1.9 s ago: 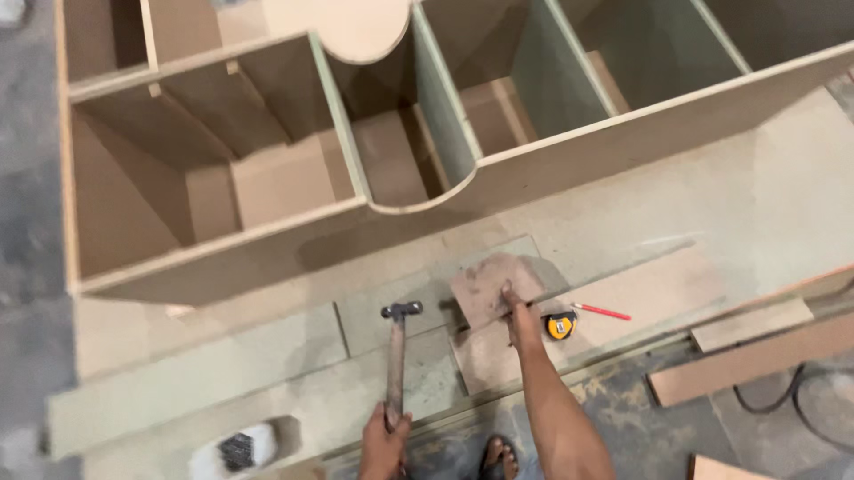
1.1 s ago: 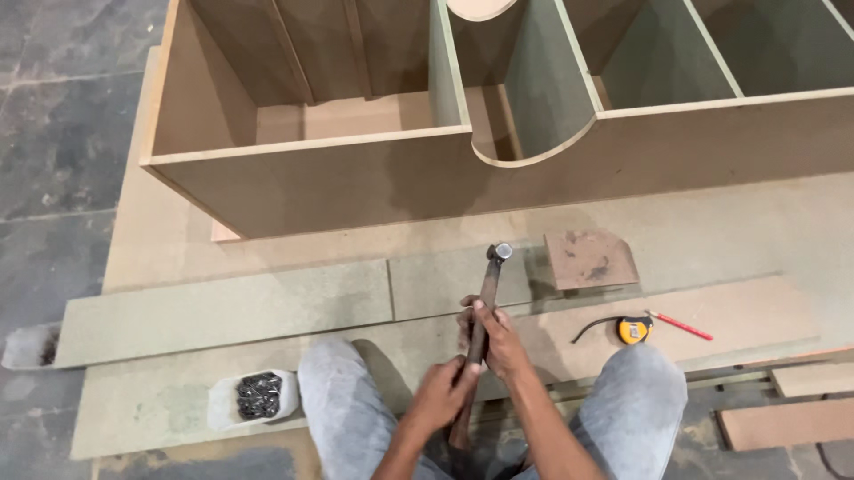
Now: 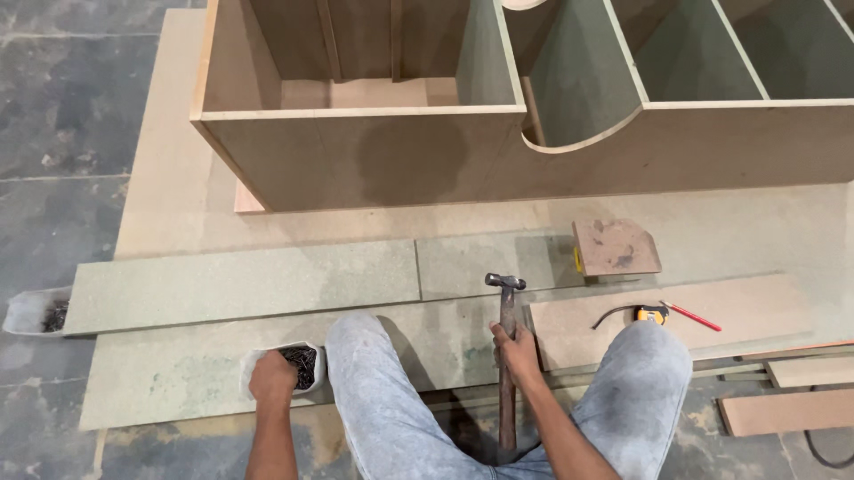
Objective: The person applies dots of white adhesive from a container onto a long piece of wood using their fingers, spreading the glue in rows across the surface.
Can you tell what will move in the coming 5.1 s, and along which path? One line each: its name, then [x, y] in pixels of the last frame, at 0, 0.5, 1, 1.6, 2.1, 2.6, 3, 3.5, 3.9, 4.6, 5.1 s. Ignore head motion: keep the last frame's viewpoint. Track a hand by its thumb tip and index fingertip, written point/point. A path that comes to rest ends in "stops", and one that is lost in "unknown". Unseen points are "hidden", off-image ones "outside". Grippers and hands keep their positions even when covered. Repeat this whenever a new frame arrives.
ball-peen hammer: [507, 360] [506, 353] [506, 351] [499, 328] [504, 309] [484, 274] [480, 278] [473, 272] [460, 262] [443, 244] [467, 246]
small steel nail: hidden hidden hidden hidden hidden [409, 246] [408, 240] [403, 238] [401, 239] [403, 242] [440, 288]
left hand: [288, 367]/[280, 364] [274, 358]/[268, 360] [285, 362]/[282, 362] [261, 361]/[262, 359] [241, 362]/[239, 353] [408, 244]/[408, 241] [403, 238]/[404, 238] [401, 241]/[400, 238] [401, 244]/[398, 240] [400, 246]/[398, 242] [385, 260]/[388, 232]
right hand: [492, 323]/[498, 334] [492, 319]/[497, 330] [495, 318]/[496, 323] [484, 305]/[492, 311] [488, 287]/[493, 293] [481, 285]/[485, 291] [474, 290]/[475, 293] [467, 284]/[469, 288] [462, 279]/[469, 274] [446, 267]/[455, 251] [458, 272]/[461, 269]

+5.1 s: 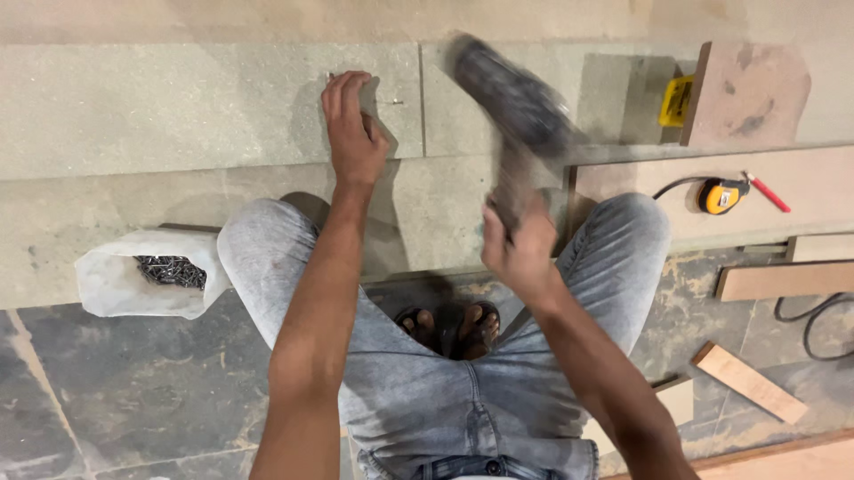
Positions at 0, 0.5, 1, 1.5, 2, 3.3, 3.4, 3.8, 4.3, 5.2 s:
ball-peen hammer: [515, 167] [436, 156] [451, 251] [515, 238] [514, 242] [335, 156] [299, 132] [169, 102] [63, 117] [63, 134]
white plastic container of nails: [152, 275] [152, 275] [203, 341] [219, 340] [198, 344] [178, 324] stops
left hand: [360, 123]/[368, 77] [332, 113]/[339, 72] [197, 334]/[189, 337] [230, 329]/[199, 328] [165, 331]/[160, 331] outside outside outside outside outside
right hand: [491, 208]/[496, 204] [440, 204]/[451, 194] [473, 294]/[473, 296] [549, 316]/[545, 312] [535, 323]/[530, 322] [258, 273]/[274, 265] [212, 240]/[228, 232] [45, 200]/[71, 187] outside outside

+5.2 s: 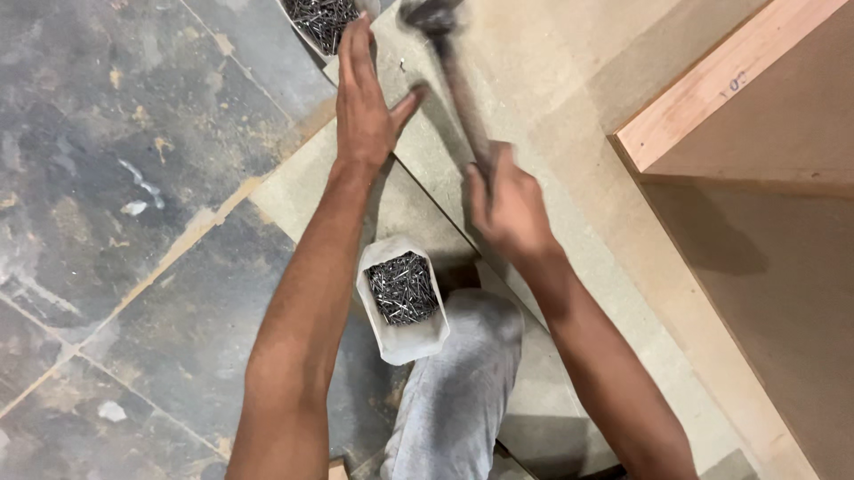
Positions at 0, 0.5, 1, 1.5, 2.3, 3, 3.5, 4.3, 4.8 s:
ball-peen hammer: [471, 127] [465, 119] [541, 298] [515, 375] [483, 354] stops
long grey-green board: [540, 233] [540, 233] [540, 233] [557, 221] [556, 248] [599, 315] [638, 356] [646, 328] [661, 336]
left hand: [426, 91]/[364, 14] [425, 82]/[363, 14] [435, 78]/[412, 26] [597, 351]/[624, 315] [562, 341]/[600, 317] [606, 396]/[641, 388] [621, 414]/[659, 404] [590, 333]/[650, 275] [593, 311]/[650, 256]
right hand: [471, 166]/[484, 152] [470, 149]/[484, 136] [566, 354]/[594, 346] [595, 442]/[620, 426] [644, 337]/[657, 329] [686, 411]/[698, 404] outside [648, 407]/[704, 419] [653, 406]/[711, 419]

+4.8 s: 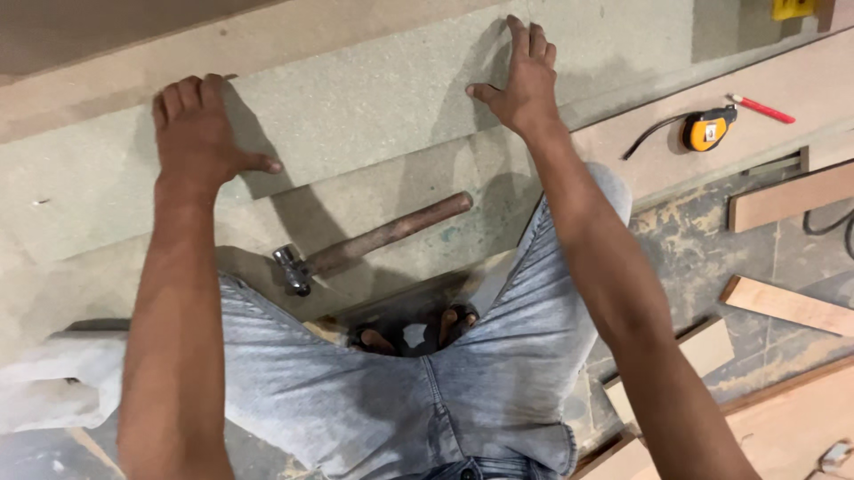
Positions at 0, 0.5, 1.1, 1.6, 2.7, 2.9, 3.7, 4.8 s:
long grey-green board: [283, 133] [264, 127] [275, 139] [291, 103] [241, 104] stops
small stained brown wood piece: [721, 38] [721, 38] [721, 38] [721, 38] [790, 40] [760, 37] [627, 13] [682, 46]
yellow tub of white glue: [794, 8] [794, 8] [794, 8] [794, 8] [732, 34] [714, 24] hidden [629, 10]
left hand: [277, 171]/[213, 78] [271, 163]/[201, 69] [224, 173]/[212, 163] [294, 175]/[281, 130] [380, 136]/[377, 96] [435, 109]/[437, 77] [538, 10]/[562, 36] [563, 39]/[548, 35]
right hand: [474, 91]/[515, 18] [476, 81]/[525, 14] [561, 75]/[584, 45] [522, 101]/[551, 39] [794, 46]/[750, 39] [780, 36]/[755, 28] [578, 92]/outside [739, 42]/[707, 23]

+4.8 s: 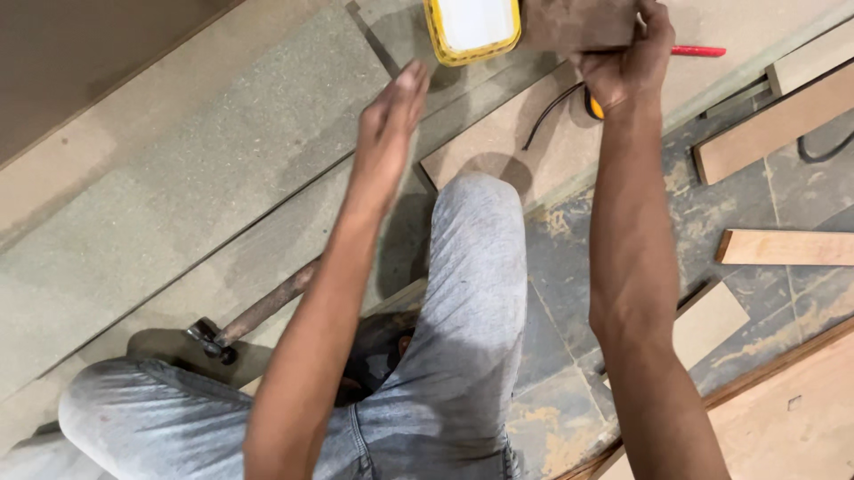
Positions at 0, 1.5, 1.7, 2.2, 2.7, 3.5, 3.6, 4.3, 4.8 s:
small stained brown wood piece: [579, 21] outside stops
yellow tub of white glue: [472, 23] outside outside outside outside outside outside outside outside
left hand: [401, 81]/[411, 65] [70, 389]/outside [36, 393]/outside outside outside [4, 346]/outside [12, 341]/outside [35, 317]/outside [81, 303]/outside
right hand: [638, 1]/outside [98, 457]/outside [13, 457]/outside outside outside outside outside [78, 164]/[31, 180] [148, 130]/[98, 142]

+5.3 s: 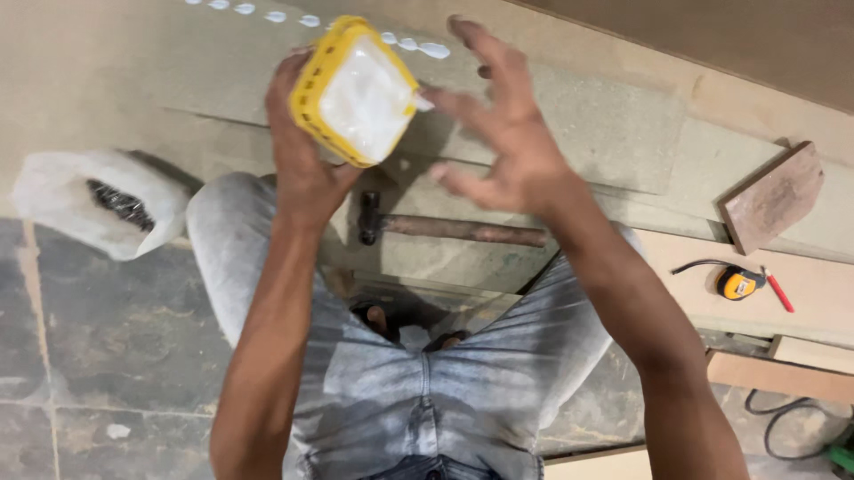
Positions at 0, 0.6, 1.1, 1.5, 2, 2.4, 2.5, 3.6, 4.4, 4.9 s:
yellow tub of white glue: [355, 92] [239, 80] [91, 91] [78, 86] [61, 85] [61, 91] [60, 91] [102, 79] [220, 112] [356, 154]
left hand: [377, 132]/[302, 66] [299, 117]/[163, 74] [173, 100]/[63, 127] [153, 90]/[50, 117] [142, 80]/[36, 117] [146, 87]/[36, 139] [145, 86]/[36, 138] [194, 95]/[69, 109] [285, 148]/[179, 130] [375, 185]/[298, 141]
right hand: [435, 169]/[425, 94] [336, 140]/[298, 70] [256, 40]/outside [250, 29]/outside [216, 90]/[179, 40] [231, 86]/[172, 48] [226, 89]/[171, 52] [373, 130]/[326, 106] [451, 165]/[409, 134] [384, 268]/[372, 164]

